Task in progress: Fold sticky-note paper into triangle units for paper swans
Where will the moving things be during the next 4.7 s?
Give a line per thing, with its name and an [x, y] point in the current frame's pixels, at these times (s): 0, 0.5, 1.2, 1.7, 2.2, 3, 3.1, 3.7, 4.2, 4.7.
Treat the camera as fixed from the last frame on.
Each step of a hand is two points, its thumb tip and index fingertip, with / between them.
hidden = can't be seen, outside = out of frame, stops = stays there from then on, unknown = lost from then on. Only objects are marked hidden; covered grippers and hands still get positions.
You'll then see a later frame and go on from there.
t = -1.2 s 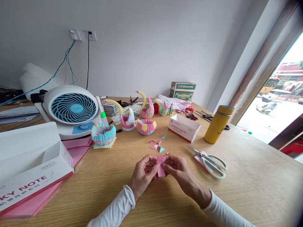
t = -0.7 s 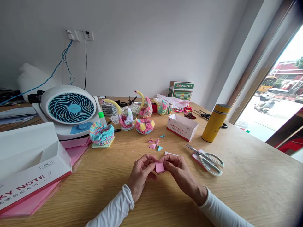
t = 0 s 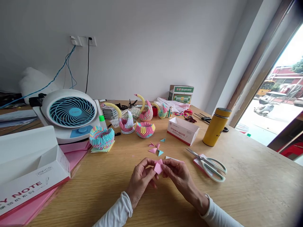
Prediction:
pink folded sticky-note paper: [158, 167] [156, 166] [158, 167] [158, 167] [158, 172] stops
right hand: [162, 166]/[159, 166] [158, 172]/[158, 173] [161, 167]/[164, 169] [161, 166]/[162, 169] [159, 170]/[160, 176] [162, 165]/[162, 173] [162, 166]/[164, 174] [164, 163]/[159, 167] [163, 165]/[162, 164] [164, 165]/[161, 164]

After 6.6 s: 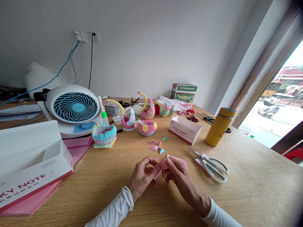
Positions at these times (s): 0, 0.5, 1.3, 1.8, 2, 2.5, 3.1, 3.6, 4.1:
pink folded sticky-note paper: [160, 168] [161, 161] [156, 161] [157, 160] [159, 158] [163, 166] [162, 170] [160, 173] [159, 174]
left hand: [163, 167]/[159, 168] [155, 157]/[161, 170] [161, 163]/[162, 168] [163, 166]/[162, 168] stops

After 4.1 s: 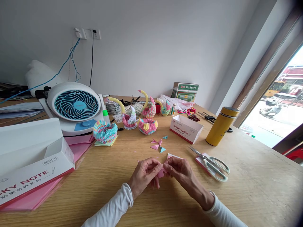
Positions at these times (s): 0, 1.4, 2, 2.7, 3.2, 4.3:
pink folded sticky-note paper: [160, 172] [160, 166] [163, 161] [164, 162] [162, 162] [156, 157]
left hand: [164, 165]/[163, 171] [160, 161]/[158, 161] [163, 163]/[163, 163] [164, 165]/[164, 165] [163, 164]/[164, 166] [159, 160]/[158, 160]
right hand: [164, 165]/[165, 172] [162, 164]/[159, 173] [163, 163]/[161, 165] [164, 165]/[163, 169] [164, 162]/[165, 171] [196, 157]/[193, 155]

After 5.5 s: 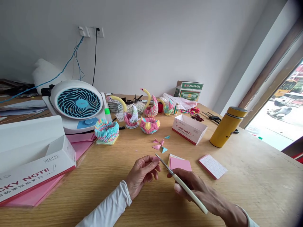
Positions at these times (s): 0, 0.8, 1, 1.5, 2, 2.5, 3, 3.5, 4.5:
pink folded sticky-note paper: [156, 160] [155, 161] [155, 162] [155, 158] [155, 158] [159, 162] [159, 160] [161, 167] [164, 162]
white-handled scissors: hidden [176, 182] [175, 181] [202, 163] [210, 166] [217, 168] stops
left hand: [160, 161]/[158, 165] [161, 162]/[159, 167] [160, 162]/[158, 167] [156, 156]/[159, 158] [156, 156]/[159, 158] [159, 159]/[165, 159] [159, 160]/[155, 159] [164, 166]/[163, 169] [164, 164]/[164, 163]

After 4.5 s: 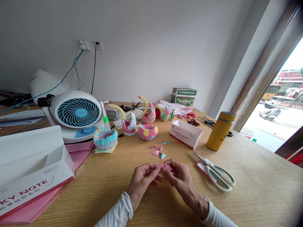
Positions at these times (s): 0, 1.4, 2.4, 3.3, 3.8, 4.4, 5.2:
pink folded sticky-note paper: [163, 167] [165, 172] [161, 174] [161, 169] [162, 173] stops
left hand: [163, 169]/[163, 169] [161, 169]/[164, 172] [163, 172]/[162, 175] [163, 170]/[163, 171] [163, 172]/[164, 174] [164, 171]/[163, 174] [165, 173]/[164, 178]
right hand: [161, 167]/[163, 172] [162, 171]/[163, 177] [161, 172]/[166, 169] [161, 170]/[162, 172] [163, 175]/[163, 179] [166, 172]/[163, 174] [165, 170]/[163, 180]

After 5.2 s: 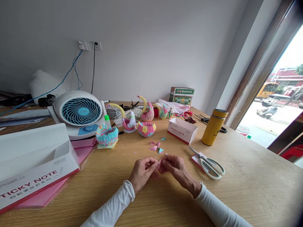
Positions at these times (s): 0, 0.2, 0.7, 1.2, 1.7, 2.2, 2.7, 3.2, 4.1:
left hand: [161, 163]/[160, 168] [162, 165]/[161, 163] [162, 163]/[160, 162] [159, 162]/[157, 161] [161, 161]/[157, 163] [161, 165]/[158, 163] [155, 166]/[156, 164] [157, 167]/[156, 164] [162, 165]/[160, 162]
right hand: [161, 159]/[160, 169] [162, 158]/[161, 163] [158, 160]/[159, 164] [162, 158]/[161, 169] [157, 162]/[157, 172] [159, 162]/[158, 170] [158, 162]/[158, 172] [156, 166]/[155, 167] [161, 162]/[158, 165]

